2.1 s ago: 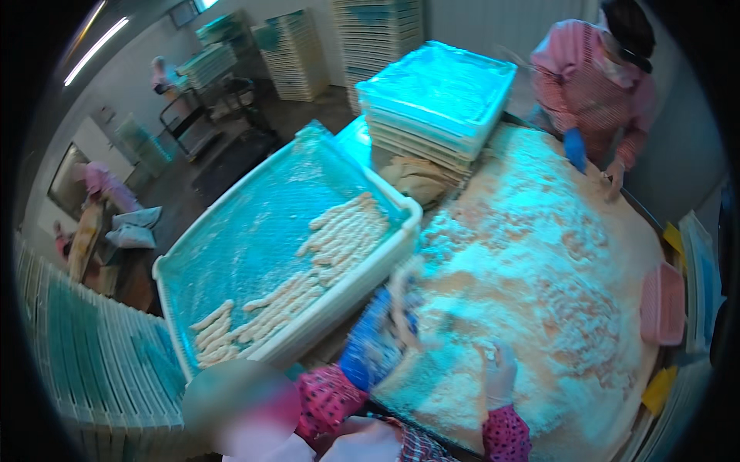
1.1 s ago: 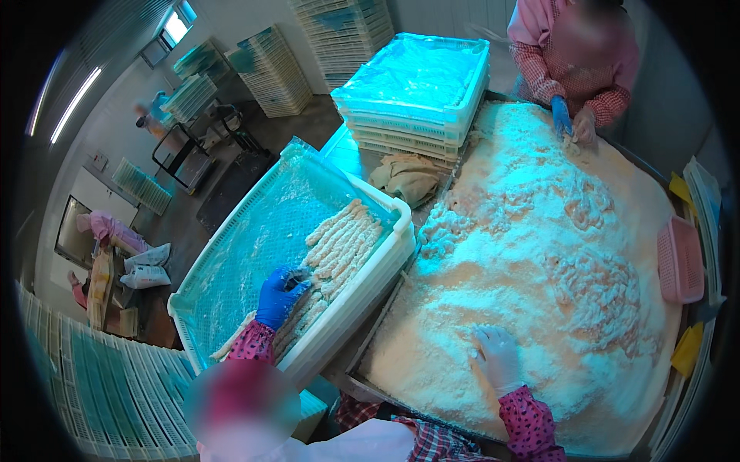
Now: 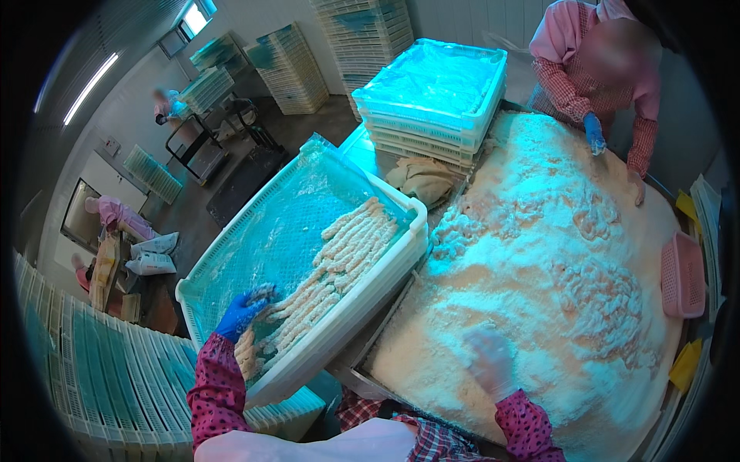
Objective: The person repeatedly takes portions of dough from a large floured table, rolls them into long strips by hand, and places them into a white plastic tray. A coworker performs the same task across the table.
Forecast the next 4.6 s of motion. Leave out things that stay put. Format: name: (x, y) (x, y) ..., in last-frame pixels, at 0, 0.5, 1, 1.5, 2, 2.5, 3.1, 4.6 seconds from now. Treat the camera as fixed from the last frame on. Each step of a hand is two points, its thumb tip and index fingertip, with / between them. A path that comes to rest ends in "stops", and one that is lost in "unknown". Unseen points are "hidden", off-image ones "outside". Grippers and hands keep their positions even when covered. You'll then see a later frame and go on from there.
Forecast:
floured dough strip: hidden (482, 332) (469, 303) (490, 340) (486, 353) (463, 326) (328, 204) (333, 212)
floured dough strip: hidden hidden hidden hidden hidden hidden (587, 306) (510, 346)
left hand: (265, 300)/(272, 290) (346, 329)/(355, 305) (475, 303)/(477, 298) (482, 317)/(494, 303) (484, 345)/(498, 329) (459, 307)/(473, 302) (320, 198)/(326, 187) (484, 347)/(490, 334)
right hand: (467, 358)/(466, 339) (518, 391)/(523, 372) (538, 370)/(543, 353) (495, 361)/(500, 349) (471, 365)/(482, 328) (520, 340)/(543, 315) (570, 318)/(577, 310) (512, 354)/(525, 335)

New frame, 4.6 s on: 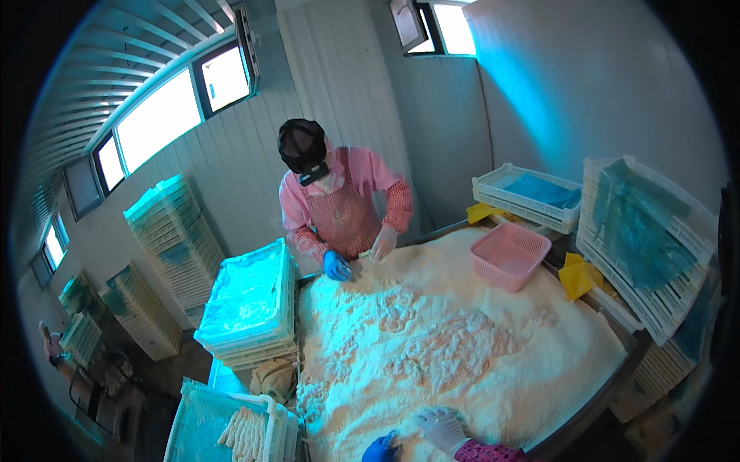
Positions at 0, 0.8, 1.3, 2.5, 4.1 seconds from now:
floured dough strip: (407, 434) (398, 444) (390, 441) (239, 423) (239, 423)
floured dough strip: hidden hidden hidden (404, 423) (408, 453)
left hand: (399, 449)/(395, 439) (391, 447)/(391, 433) (382, 448)/(383, 438) (260, 457)/(256, 444) (416, 443)/(413, 429)
right hand: (422, 436)/(416, 420) (405, 433)/(398, 418) (385, 458)/(379, 430) (417, 421)/(409, 416) (395, 449)/(382, 426)

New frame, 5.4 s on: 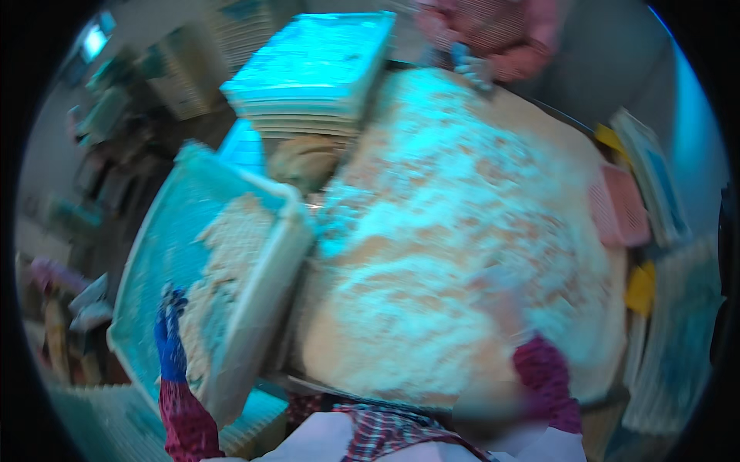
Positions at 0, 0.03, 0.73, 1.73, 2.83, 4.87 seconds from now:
floured dough strip: (486, 289) (437, 318) (429, 309) (367, 319) (187, 290) hidden
floured dough strip: hidden hidden hidden hidden (457, 292) (213, 258)
left hand: (175, 307)/(184, 295) (184, 306)/(192, 289) (401, 313)/(408, 295) (358, 299)/(374, 290) (216, 302)/(212, 271) (223, 261)/(208, 238)
right hand: (462, 311)/(461, 294) (438, 335)/(435, 315) (449, 320)/(456, 303) (473, 246)/(480, 221) (434, 333)/(437, 316) (530, 245)/(534, 241)

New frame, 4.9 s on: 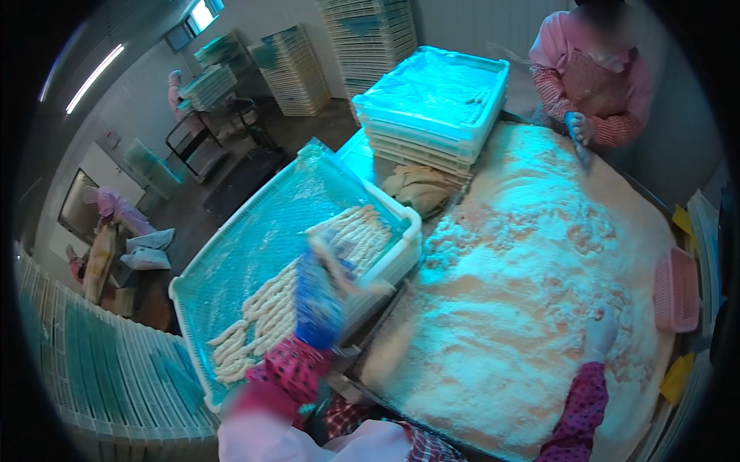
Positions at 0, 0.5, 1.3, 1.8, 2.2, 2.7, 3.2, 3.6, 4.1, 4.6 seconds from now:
floured dough strip: (333, 266) (277, 276) (281, 271) hidden hidden hidden hidden hidden hidden hidden
floured dough strip: (599, 312) (598, 307) (502, 359) (511, 361) (477, 363) (292, 204) (321, 225) (321, 225) hidden hidden
floured dough strip: hidden hidden hidden hidden hidden (589, 310) (604, 316) (519, 368) (505, 357) (476, 356)
left hand: (343, 271)/(331, 247) (254, 260)/(271, 262) (469, 371)/(495, 351) (498, 364)/(506, 351) (479, 352)/(492, 341) (300, 200)/(315, 196) (295, 206)/(309, 211) (387, 334)/(395, 291) (483, 360)/(490, 342) (453, 365)/(471, 343)
right hand: (596, 313)/(600, 310) (591, 309)/(598, 305) (532, 387)/(543, 376) (529, 375)/(540, 358) (482, 372)/(503, 335) (587, 312)/(594, 308) (595, 311)/(599, 309) (520, 388)/(532, 368) (512, 361)/(526, 346) (489, 366)/(499, 350)

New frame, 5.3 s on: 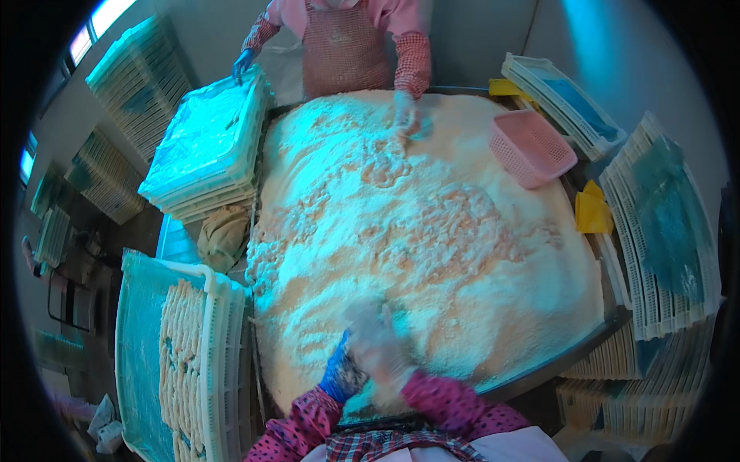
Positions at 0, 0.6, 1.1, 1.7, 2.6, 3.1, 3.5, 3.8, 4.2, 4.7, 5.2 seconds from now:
floured dough strip: (358, 353) (327, 360) (133, 371) (160, 397) hidden hidden hidden hidden hidden hidden hidden
floured dough strip: hidden hidden (458, 222) (484, 221) (375, 290) (313, 325) (346, 342) (347, 343) (353, 371) (319, 367) (264, 372)
left hand: (338, 334)/(356, 321) (304, 346)/(325, 333) (133, 384)/(139, 375) (140, 383)/(149, 377) (387, 343)/(398, 327) (314, 338)/(312, 319) (351, 350)/(353, 331) (330, 333)/(344, 322) (327, 346)/(336, 319) (297, 351)/(309, 336) (251, 370)/(267, 359)
right hand: (364, 334)/(361, 306) (440, 236)/(441, 216) (452, 230)/(454, 209) (471, 222)/(471, 215) (441, 326)/(440, 315) (416, 317)/(412, 302) (417, 328)/(406, 307) (384, 326)/(377, 310) (343, 354)/(334, 322) (401, 340)/(403, 319) (326, 353)/(315, 344)

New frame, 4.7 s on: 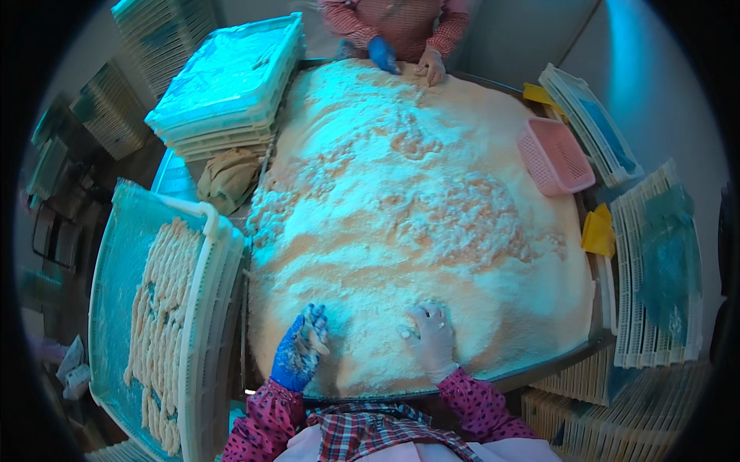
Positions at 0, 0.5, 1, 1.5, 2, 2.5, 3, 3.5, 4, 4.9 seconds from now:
floured dough strip: (314, 338) (252, 335) (269, 339) (276, 347) (315, 307) (354, 298) (373, 301) (368, 294) (391, 318) (321, 347)
left hand: (295, 318)/(309, 303) (238, 331)/(257, 320) (250, 325)/(262, 309) (261, 328)/(278, 311) (288, 283)/(285, 258) (359, 293)/(357, 265) (365, 294)/(364, 266) (370, 301)/(370, 275) (382, 312)/(387, 290) (304, 324)/(324, 310)
right hand: (406, 324)/(413, 304) (323, 324)/(313, 312) (397, 301)/(398, 291) (341, 304)/(338, 295) (322, 330)/(320, 304) (340, 298)/(343, 267) (346, 291)/(354, 256) (349, 292)/(363, 254) (365, 315)/(386, 271) (382, 243)/(386, 212)

